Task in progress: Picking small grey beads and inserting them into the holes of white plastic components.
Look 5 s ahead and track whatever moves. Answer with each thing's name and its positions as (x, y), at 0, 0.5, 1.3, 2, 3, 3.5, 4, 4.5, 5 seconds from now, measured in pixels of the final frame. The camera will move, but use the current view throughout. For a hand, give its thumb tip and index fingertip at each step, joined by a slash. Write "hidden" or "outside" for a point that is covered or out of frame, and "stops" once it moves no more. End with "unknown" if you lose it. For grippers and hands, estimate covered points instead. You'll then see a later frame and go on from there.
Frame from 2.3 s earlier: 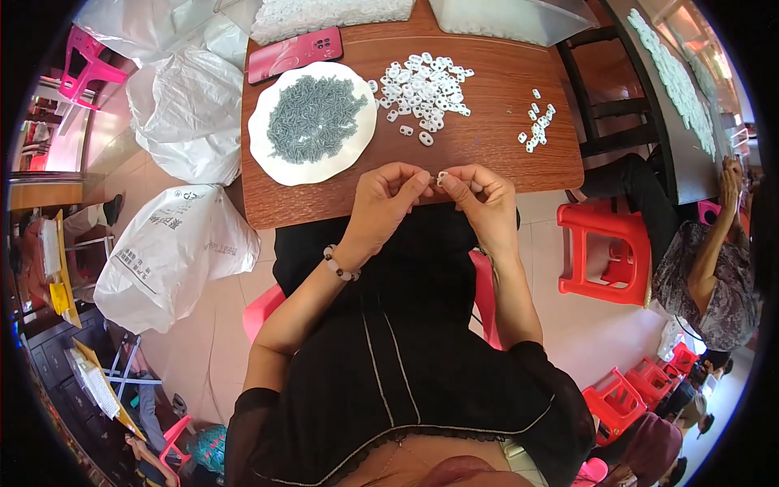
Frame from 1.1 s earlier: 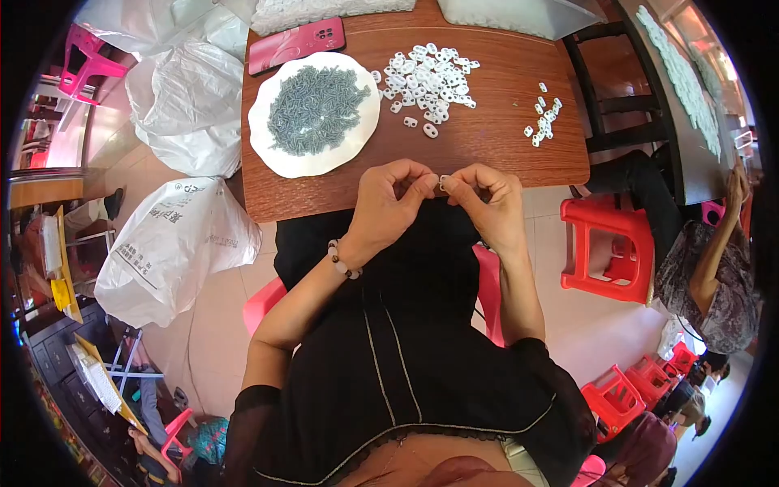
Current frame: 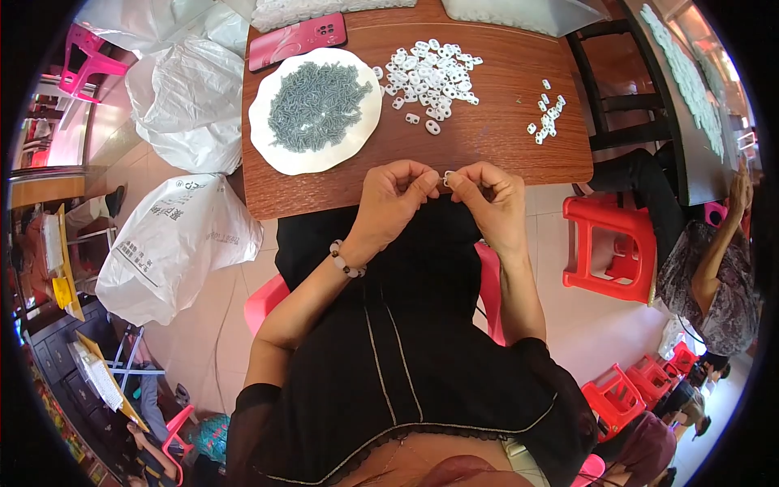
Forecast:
left hand: (436, 175)/(438, 181) (438, 176)/(438, 182) (441, 182)/(441, 187) (437, 180)/(437, 186) (438, 169)/(442, 177) (441, 173)/(445, 177) (421, 167)/(423, 169) (407, 166)/(408, 164) (406, 169)/(408, 165)
right hand: (454, 178)/(452, 183) (452, 180)/(453, 185) (455, 180)/(457, 187) (451, 184)/(452, 189) (459, 173)/(457, 180) (454, 173)/(451, 179) (513, 148)/(518, 156) (469, 125)/(468, 115) (415, 116)/(417, 111)

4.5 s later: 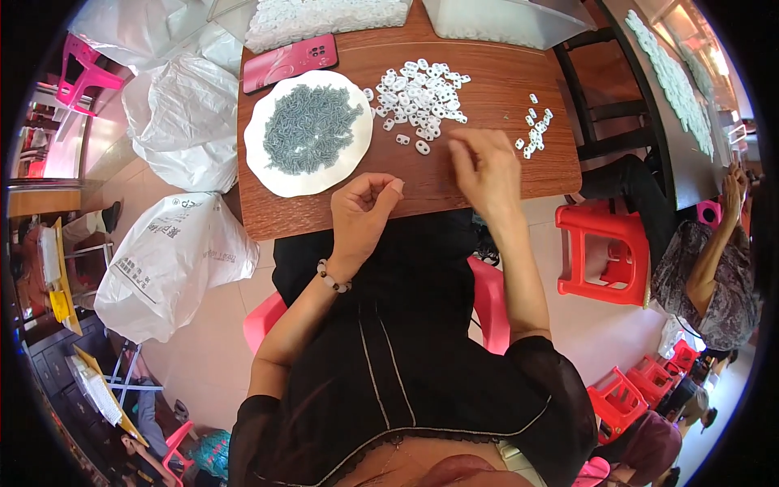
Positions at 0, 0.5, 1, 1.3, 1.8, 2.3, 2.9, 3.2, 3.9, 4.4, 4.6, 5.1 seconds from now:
small white plastic insert: (403, 139) (401, 138) (428, 151) (436, 192) (439, 201) (439, 203) (434, 203) (437, 196) (435, 197) (436, 195) (440, 192) (450, 189)
left hand: (399, 187)/(400, 184) (398, 189)/(400, 185) (404, 188)/(406, 187) (420, 192)/(422, 194) (427, 202)/(428, 204) (429, 205)/(429, 208) (425, 203)/(425, 206) (425, 196)/(427, 199) (424, 195)/(427, 199) (426, 194)/(429, 198) (422, 186)/(431, 194) (418, 182)/(430, 183)
right hand: (458, 144)/(458, 135) (406, 136)/(407, 132) (430, 155)/(436, 151) (438, 192)/(436, 189) (446, 205)/(444, 200) (446, 208)/(445, 203) (440, 205)/(440, 200) (442, 200)/(442, 195) (441, 201)/(439, 195) (441, 199)/(439, 195) (444, 195)/(442, 189) (454, 194)/(452, 187)

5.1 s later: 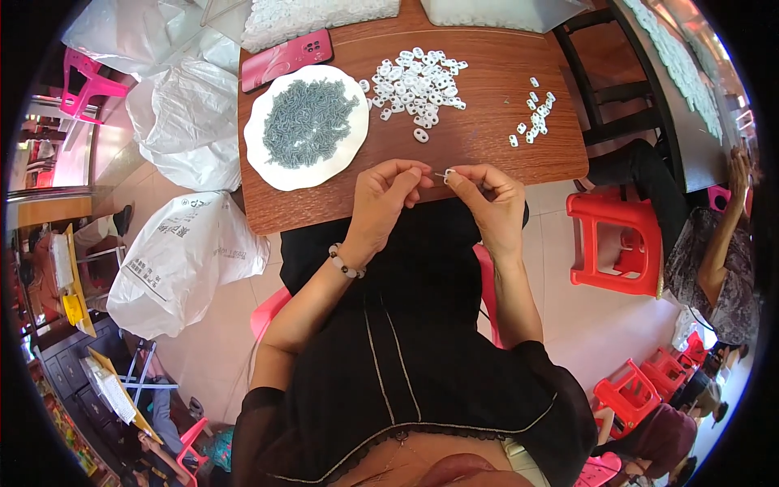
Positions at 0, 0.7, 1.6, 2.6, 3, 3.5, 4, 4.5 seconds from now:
small white plastic insert: (449, 175) (473, 167) (454, 171) (449, 175) stops
white oval two-hole plastic shell: (421, 135) (421, 136) (427, 165) (430, 169) (430, 168) (430, 170) (431, 171) (435, 167)
tiny grey spring-like bead: (439, 175) (463, 165) (443, 170) (441, 173) (440, 174) (440, 175) (440, 175) hidden
left hand: (416, 170)/(429, 171) (426, 145)/(417, 128) (419, 161)/(434, 160) (419, 168)/(430, 165) (423, 168)/(430, 164) (422, 169)/(431, 166) (425, 171)/(431, 167) (428, 165)/(439, 164)
right hand: (454, 181)/(452, 173) (477, 172)/(475, 164) (459, 176)/(457, 167) (454, 176)/(453, 180) (452, 178)/(450, 180) (452, 179)/(451, 181) (452, 180)/(451, 180) (449, 175)/(446, 175)

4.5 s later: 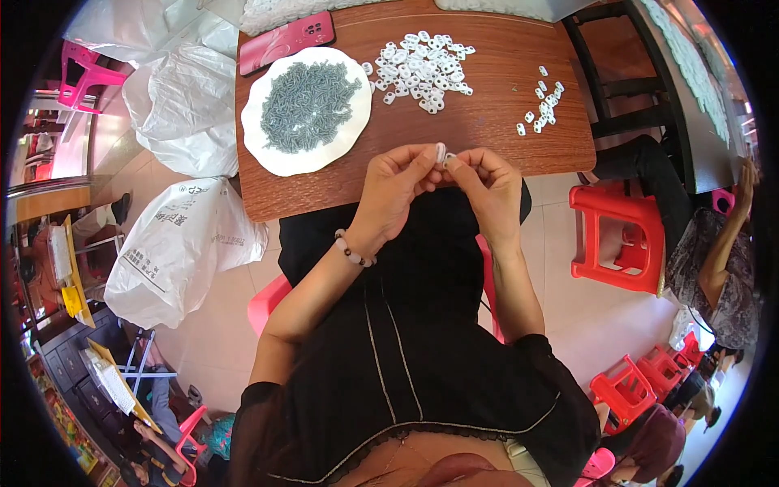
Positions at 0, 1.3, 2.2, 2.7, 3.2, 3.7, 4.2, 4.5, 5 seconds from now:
small white plastic insert: (449, 159) hidden hidden hidden (444, 155) (436, 166) (437, 172) (435, 174) (432, 176)
white oval two-hole plastic shell: (439, 153) hidden (405, 149) stops
left hand: (431, 152)/(442, 150) (414, 141)/(402, 147) (418, 174)/(427, 182) (415, 173)/(426, 180) (415, 157)/(421, 160) (421, 163)/(427, 168) (422, 171)/(425, 177) stops
right hand: (453, 162)/(450, 163) (470, 170)/(471, 167) (437, 182)/(437, 173) (436, 178)/(434, 170) (446, 156)/(448, 155) (444, 169)/(439, 165) (444, 172)/(441, 177) (441, 175)/(439, 179) (436, 178)/(436, 182)

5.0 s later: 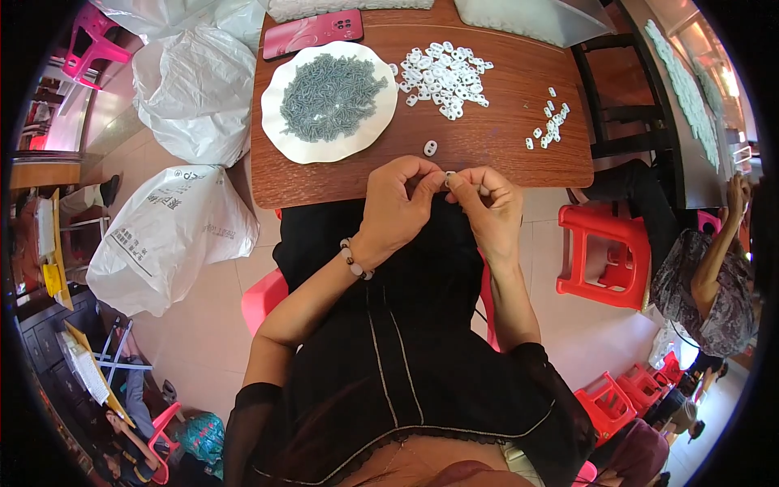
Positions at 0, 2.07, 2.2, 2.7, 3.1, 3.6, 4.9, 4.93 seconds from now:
small white plastic insert: (449, 178) (470, 171) (470, 172) (467, 174) (465, 173) (462, 173) (474, 188) (474, 188)
white oval two-hole plastic shell: (430, 147) (447, 160) (449, 163) (450, 166) (449, 168) (450, 169) (469, 181) (470, 181)
left hand: (440, 175)/(438, 179) (437, 158)/(445, 153) (438, 161)/(447, 156) (439, 163)/(449, 157) (440, 164)/(449, 159) (442, 166)/(450, 160) (462, 173)/(470, 174) (463, 172)/(471, 174)
right hand: (454, 180)/(452, 184) (478, 172)/(471, 175) (475, 173)/(471, 177) (470, 173)/(470, 179) (470, 173)/(470, 178) (467, 174)/(467, 180) (475, 193)/(476, 193) (476, 193)/(477, 193)

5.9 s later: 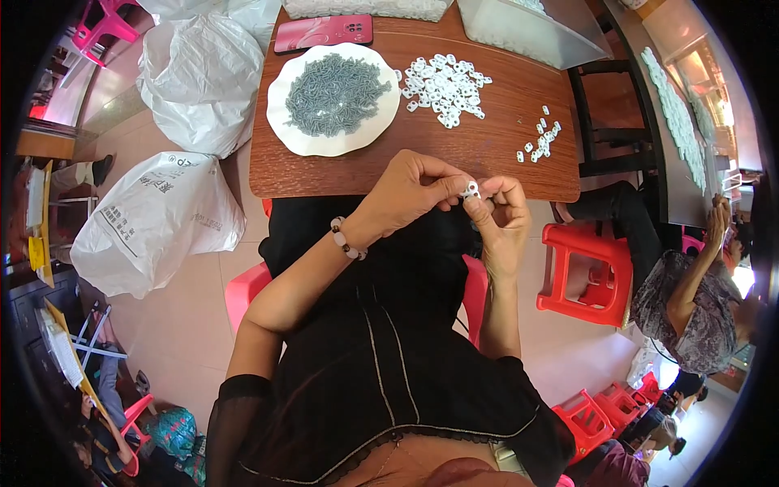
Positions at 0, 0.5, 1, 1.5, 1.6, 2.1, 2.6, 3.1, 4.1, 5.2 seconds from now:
small white plastic insert: (471, 196) (473, 204) (468, 209) (465, 212) (465, 213) hidden hidden hidden hidden hidden
white oval two-hole plastic shell: (471, 189) (475, 197) (469, 203) (467, 207) (467, 209) (470, 213) (470, 214) (472, 189) (468, 175) hidden
left hand: (467, 182)/(470, 184) (470, 188)/(467, 202) (465, 191)/(465, 205) (464, 199)/(463, 207) (465, 200)/(463, 209) (467, 206)/(465, 214) (464, 211)/(465, 217) (464, 187)/(467, 203) (459, 171)/(465, 184) (423, 164)/(423, 172)
right hand: (469, 200)/(480, 188) (464, 215)/(470, 179) (457, 218)/(464, 186) (453, 221)/(459, 186) (453, 223)/(456, 184) (455, 224)/(452, 190) (455, 224)/(451, 192) (473, 200)/(459, 172) (464, 183)/(464, 158) (497, 106)/(502, 105)

